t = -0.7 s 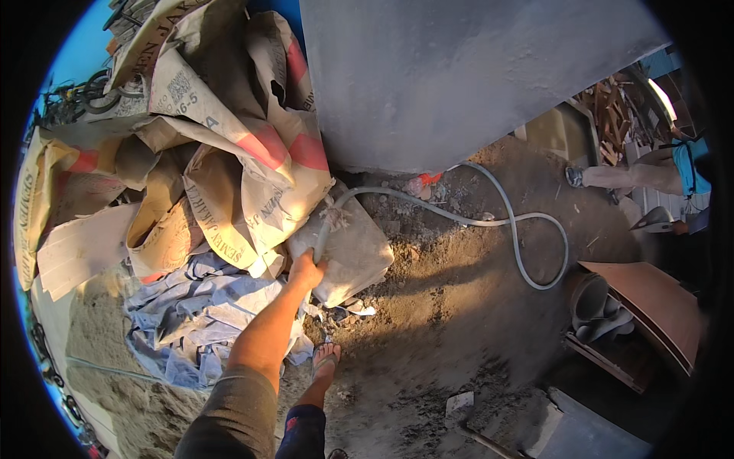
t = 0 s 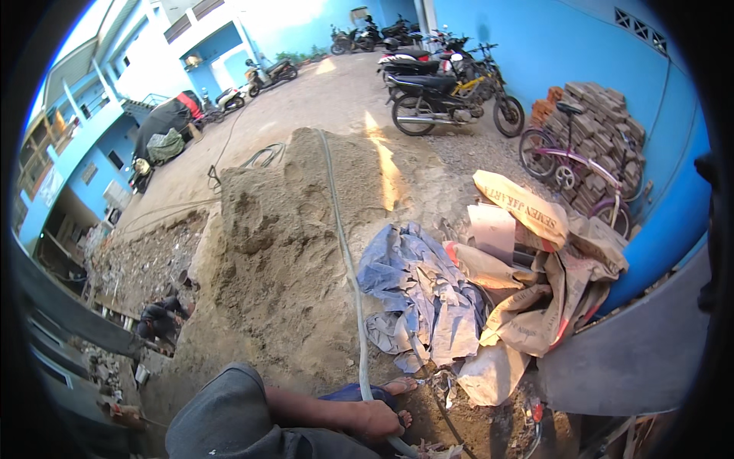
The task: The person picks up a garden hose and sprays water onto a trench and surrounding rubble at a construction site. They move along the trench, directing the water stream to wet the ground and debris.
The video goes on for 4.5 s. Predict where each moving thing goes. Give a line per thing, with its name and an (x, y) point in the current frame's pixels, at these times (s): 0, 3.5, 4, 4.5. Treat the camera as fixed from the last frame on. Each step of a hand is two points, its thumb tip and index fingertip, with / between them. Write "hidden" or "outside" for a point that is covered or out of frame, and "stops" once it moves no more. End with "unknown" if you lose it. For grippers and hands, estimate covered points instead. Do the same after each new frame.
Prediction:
grey-green garden hose: (364, 367) (124, 201) (157, 213) (152, 206)
left hand: (384, 437)/(388, 433) (96, 200)/(95, 202) (137, 238)/(135, 238) (150, 227)/(149, 227)
right hand: (433, 432)/(464, 418) (224, 226)/(223, 227) unknown

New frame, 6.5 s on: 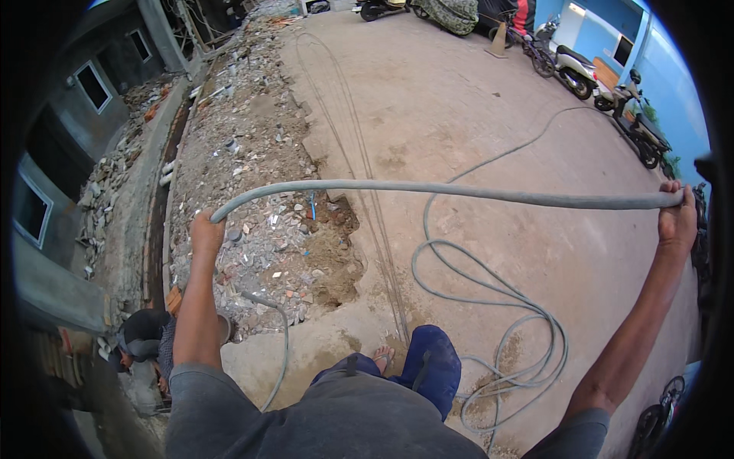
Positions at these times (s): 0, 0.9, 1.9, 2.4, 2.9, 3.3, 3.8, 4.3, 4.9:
grey-green garden hose: (442, 189) (411, 187) (304, 264) (283, 118) (320, 39) (321, 22) (329, 20) (325, 31) (303, 29)
plastic bottle with orange label: hidden outside (174, 424) (199, 187) (308, 63) (302, 39) (309, 28) (298, 40) (259, 37)
left hand: (223, 215)/(217, 221) (402, 165)/(386, 164) (250, 314)/(255, 309) (252, 130)/(253, 132) (305, 48)/(304, 46) (313, 26)/(314, 24) (342, 14)/(345, 14) (301, 62)/(301, 63) (252, 73)/(254, 71)
right hand: (684, 185)/(678, 184) (391, 189)/(393, 204) (414, 16)/(411, 21) (442, 69)/(444, 71) (478, 75)/(480, 78) (460, 68)/(465, 72) (365, 19)/(363, 21) (331, 10)/(330, 9) outside

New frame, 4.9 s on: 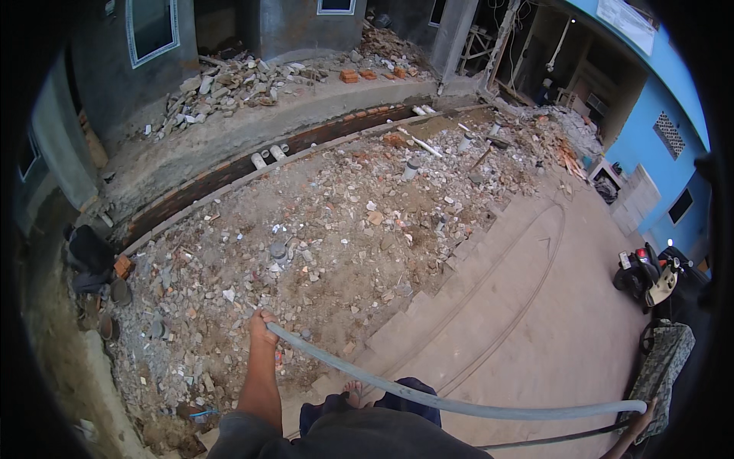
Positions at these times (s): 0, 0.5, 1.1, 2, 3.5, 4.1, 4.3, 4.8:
grey-green garden hose: (430, 400) (451, 229) (453, 154) (384, 117) (400, 97) (405, 90) (415, 92) (453, 94)
plastic bottle with orange label: (279, 343) (403, 141) (453, 85) (349, 66) (391, 46) (404, 70) (400, 67) (376, 66)
left hand: (258, 306)/(261, 311) (466, 252)/(464, 252) (399, 172)/(397, 184) (352, 90)/(352, 94) (399, 71)/(400, 74) (398, 86)/(397, 87) (391, 78)/(389, 81) (365, 68)/(360, 73)
right hand: (643, 408)/(652, 398) (506, 255)/(492, 269) (456, 161)/(450, 162) (401, 142)/(402, 141) (397, 92)/(399, 94) (405, 89)/(407, 91) (417, 92)/(420, 94) (449, 94)/(455, 96)

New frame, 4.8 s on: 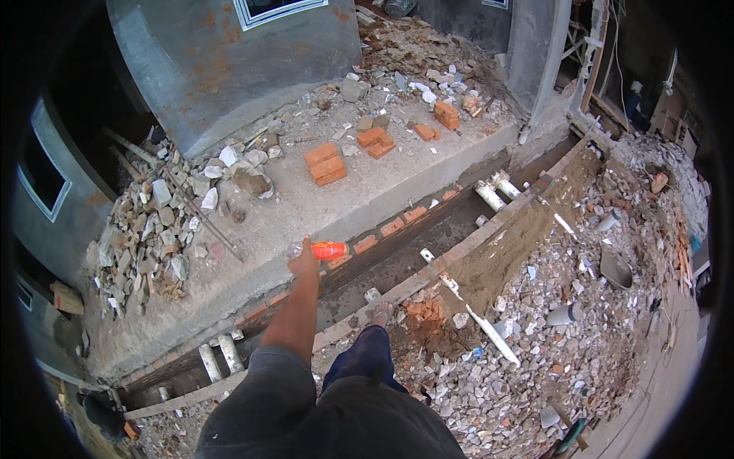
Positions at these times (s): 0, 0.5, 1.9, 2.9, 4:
grey-green garden hose: (571, 436) (583, 393) (505, 341) (533, 272) (465, 340)
plastic bottle with orange label: (325, 250) (291, 161) hidden (297, 179) (297, 179)
left hand: (305, 236)/(297, 248) (309, 145)/(304, 153) (517, 311)/(528, 315) (556, 200)/(577, 202) (404, 287)/(404, 285)
right hand: (557, 439)/(570, 440) (577, 373)/(582, 378) (498, 347)/(508, 346) (465, 346)/(456, 360) (484, 305)/(475, 313)

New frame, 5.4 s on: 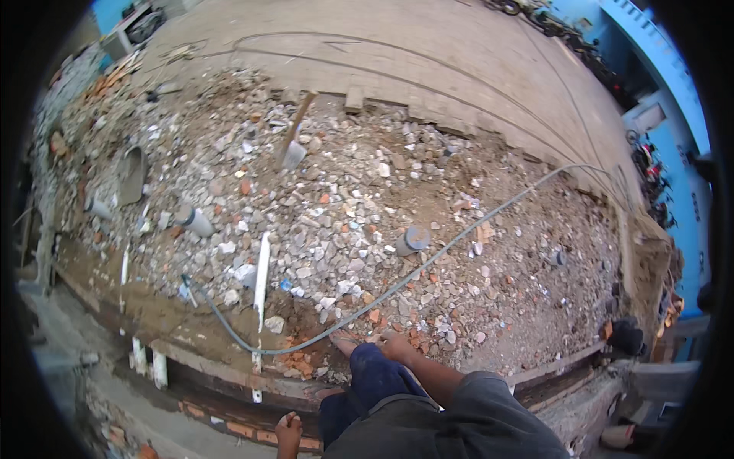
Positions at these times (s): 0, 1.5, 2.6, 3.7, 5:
grey-green garden hose: (356, 316) (356, 316) (356, 316) (252, 319) (227, 267)
left hand: (299, 417)/(295, 412) (316, 417)/(317, 414) (267, 333)/(272, 335) (243, 323)/(241, 331) (245, 275)/(254, 276)
right hand: (378, 345)/(382, 343) (319, 249)/(321, 250) (180, 237)/(185, 231) (190, 247)/(187, 246) (212, 319)/(211, 321)

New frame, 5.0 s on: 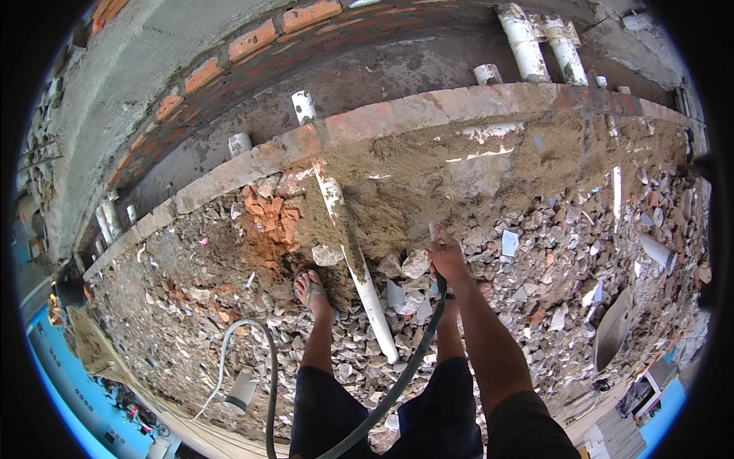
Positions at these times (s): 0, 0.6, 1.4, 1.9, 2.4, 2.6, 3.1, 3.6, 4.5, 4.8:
grey-green garden hose: (411, 369) (375, 353) (386, 354) (399, 355) (412, 353) (415, 354) (419, 344) (448, 331) (498, 333) (499, 332)
left hand: outside outside/(300, 458) (320, 429)/(306, 428) (323, 422)/(309, 422) (326, 419)/(314, 420) (328, 419)/(316, 421) (331, 418)/(322, 419) (331, 414)/(326, 409) (316, 283)/(308, 273) (313, 282)/(307, 268)
right hand: (432, 244)/(438, 226) (363, 198)/(368, 183) (366, 182)/(371, 173) (382, 187)/(388, 180) (416, 186)/(421, 179) (410, 186)/(416, 179) (447, 181)/(453, 175) (514, 186)/(521, 182) (583, 169)/(589, 168) (581, 164)/(586, 161)

